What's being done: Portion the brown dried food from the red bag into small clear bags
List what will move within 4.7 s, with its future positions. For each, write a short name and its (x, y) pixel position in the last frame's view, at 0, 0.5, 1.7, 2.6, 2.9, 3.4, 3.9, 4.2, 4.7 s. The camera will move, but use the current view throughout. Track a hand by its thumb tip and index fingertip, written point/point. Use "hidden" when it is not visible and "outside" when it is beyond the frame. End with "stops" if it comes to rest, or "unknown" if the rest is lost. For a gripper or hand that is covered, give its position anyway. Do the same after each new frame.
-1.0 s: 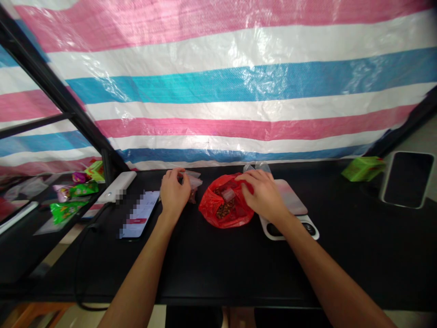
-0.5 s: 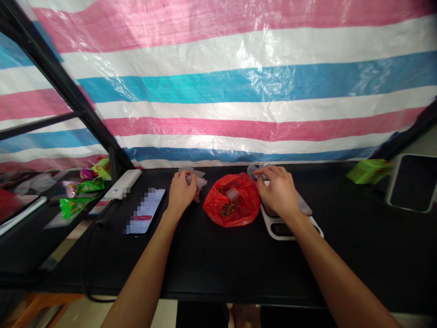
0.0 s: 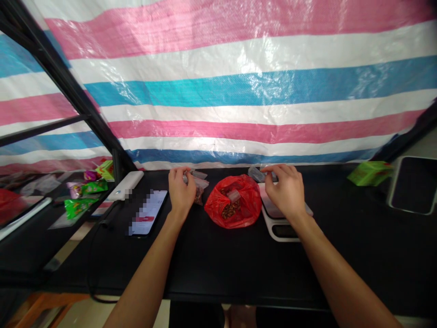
red plastic bag of dried food: (233, 202) (241, 202) (239, 198) (237, 198) (237, 198) (237, 198) (240, 191) (238, 189) (236, 193)
small clear zip bag: (255, 174) (255, 174) (261, 172) (224, 185) (214, 185) (232, 222) (228, 196) (222, 194) (213, 190)
left hand: (188, 174)/(192, 171) (232, 201)/(237, 201) (213, 196)/(223, 200) (228, 191)/(224, 170) (214, 190)/(216, 173) (232, 216)/(236, 210) (227, 202)/(223, 197) (232, 198)/(224, 193) (228, 196)/(221, 187)
right hand: (269, 175)/(261, 172) (259, 179)/(259, 184) (262, 180)/(259, 180) (238, 194)/(227, 186) (241, 201)/(230, 198) (244, 197)/(242, 189) (248, 195)/(242, 187) (240, 200)/(232, 193) (240, 199)/(240, 192)

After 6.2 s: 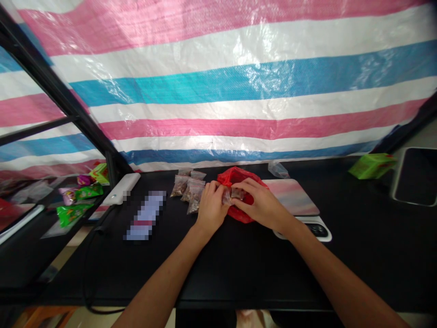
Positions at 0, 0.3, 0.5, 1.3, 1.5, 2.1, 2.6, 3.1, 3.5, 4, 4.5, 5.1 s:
small clear plastic scoop cup: (237, 193) (234, 195) (234, 194) (245, 183) (240, 189) (240, 189) (244, 190) (245, 188) (245, 187) (242, 188) (241, 191) (238, 192)
small clear zip bag: (226, 197) (227, 200) (226, 199) (221, 194) (224, 198) (207, 189) (215, 179) (226, 192) (213, 184) stops
left hand: (229, 200)/(229, 192) (233, 201)/(231, 195) (235, 201)/(233, 195) (228, 191)/(220, 190) (233, 199)/(223, 196) (223, 188)/(210, 185) (224, 187)/(216, 176) (228, 198)/(223, 189) (229, 182)/(219, 183) (228, 186)/(222, 179) (230, 188)/(225, 178) (232, 185)/(229, 179)
right hand: (234, 200)/(230, 188) (238, 199)/(225, 187) (239, 197)/(226, 182) (252, 184)/(243, 179) (247, 190)/(240, 184) (245, 192)/(240, 186) (254, 188)/(240, 187) (256, 190)/(241, 184) (254, 192)/(243, 184) (248, 191)/(239, 183) (246, 195)/(236, 189) (246, 199)/(235, 190)

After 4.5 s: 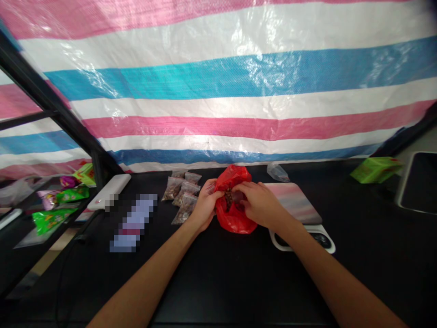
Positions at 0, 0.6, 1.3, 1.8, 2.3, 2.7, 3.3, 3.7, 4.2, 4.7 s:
small clear plastic scoop cup: (238, 196) (235, 197) (233, 190) (231, 182) (227, 187) (223, 189) (223, 191) (236, 184) (242, 190) (242, 187)
small clear zip bag: (211, 190) (210, 188) (209, 186) (208, 184) (215, 189) (218, 194) (219, 197) (215, 189) (222, 199) (208, 190)
left hand: (226, 193)/(221, 182) (228, 190)/(225, 183) (219, 181)/(211, 175) (219, 180)/(212, 174) (227, 189)/(219, 178) (231, 196)/(224, 186) (232, 196)/(229, 184) (221, 189)/(220, 181) (233, 212)/(226, 188) (219, 194)/(212, 173)
right hand: (244, 200)/(233, 194) (243, 204)/(232, 195) (239, 196)/(231, 185) (237, 186)/(231, 174) (234, 193)/(224, 183) (232, 196)/(220, 184) (229, 200)/(219, 183) (244, 190)/(228, 177) (245, 191)/(239, 184) (250, 196)/(239, 188)

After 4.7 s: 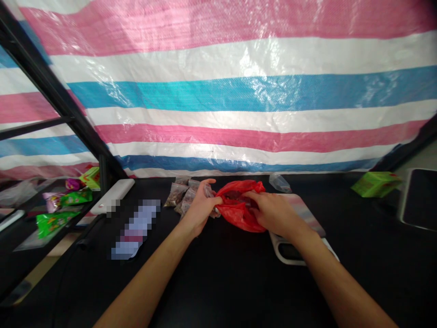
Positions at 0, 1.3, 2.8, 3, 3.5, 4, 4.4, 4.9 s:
small clear plastic scoop cup: (244, 197) (240, 192) (235, 191) (245, 189) (242, 199) (240, 200) stops
small clear zip bag: (212, 198) (213, 193) (222, 202) (220, 200) (219, 202) (217, 205) (215, 203) (213, 202)
left hand: (223, 202)/(216, 181) (223, 194)/(218, 182) (236, 202)/(228, 203) (232, 200)/(226, 202) (228, 207)/(224, 202) (229, 205)/(226, 202) (228, 202)/(221, 199) (227, 199)/(220, 198)
right hand: (253, 206)/(242, 197) (244, 200)/(240, 189) (242, 192)/(236, 185) (251, 187)/(245, 184) (253, 204)/(244, 200) (246, 206)/(237, 199) (250, 207)/(237, 200) (249, 210)/(235, 201)

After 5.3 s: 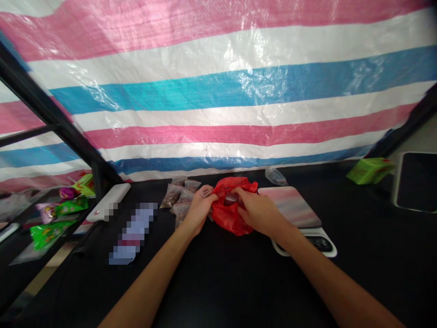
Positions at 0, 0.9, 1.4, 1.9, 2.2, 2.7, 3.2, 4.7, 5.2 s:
red plastic bag of dried food: (234, 206) (238, 202) (238, 202) (238, 202) (238, 202) (238, 202) (238, 202) (243, 204) (243, 204)
small clear plastic scoop cup: (231, 198) (228, 190) (223, 196) (238, 186) (238, 194) hidden hidden (240, 196) (240, 196)
small clear zip bag: (207, 194) (214, 198) (217, 201) (213, 197) (216, 199) (214, 199) (228, 199) hidden (283, 194)
left hand: (222, 197)/(216, 195) (222, 200)/(219, 199) (230, 200)/(226, 199) (221, 194)/(215, 196) (223, 196)/(216, 200) (224, 198)/(214, 187) (234, 211)/(226, 186) (229, 206)/(235, 205) (227, 203)/(233, 205)
right hand: (241, 205)/(234, 195) (235, 198)/(228, 188) (228, 201)/(222, 188) (240, 187)/(242, 184) (247, 196)/(237, 191) (229, 204)/(221, 198) (242, 192)/(239, 194) unknown

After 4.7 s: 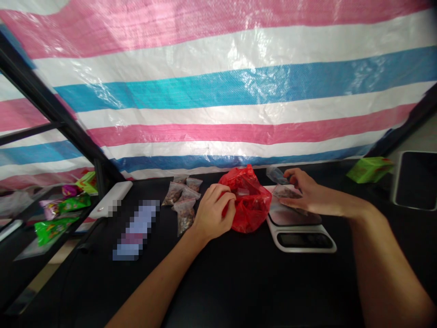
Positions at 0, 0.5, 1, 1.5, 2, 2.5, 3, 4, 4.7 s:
red plastic bag of dried food: (246, 200) (246, 200) (245, 202) (243, 202) (245, 200) (245, 199) (243, 200) (243, 202) (239, 207)
small clear zip bag: hidden (285, 192) (257, 185) (247, 188) (279, 186) (285, 193) (286, 193) (286, 190) (234, 191)
left hand: (232, 202)/(237, 202) (229, 200)/(235, 201) (227, 198)/(233, 200) (226, 197)/(231, 200) (225, 197)/(230, 200) (239, 221)/(245, 217) (231, 207)/(233, 210) (232, 207)/(235, 210) (229, 194)/(230, 190)

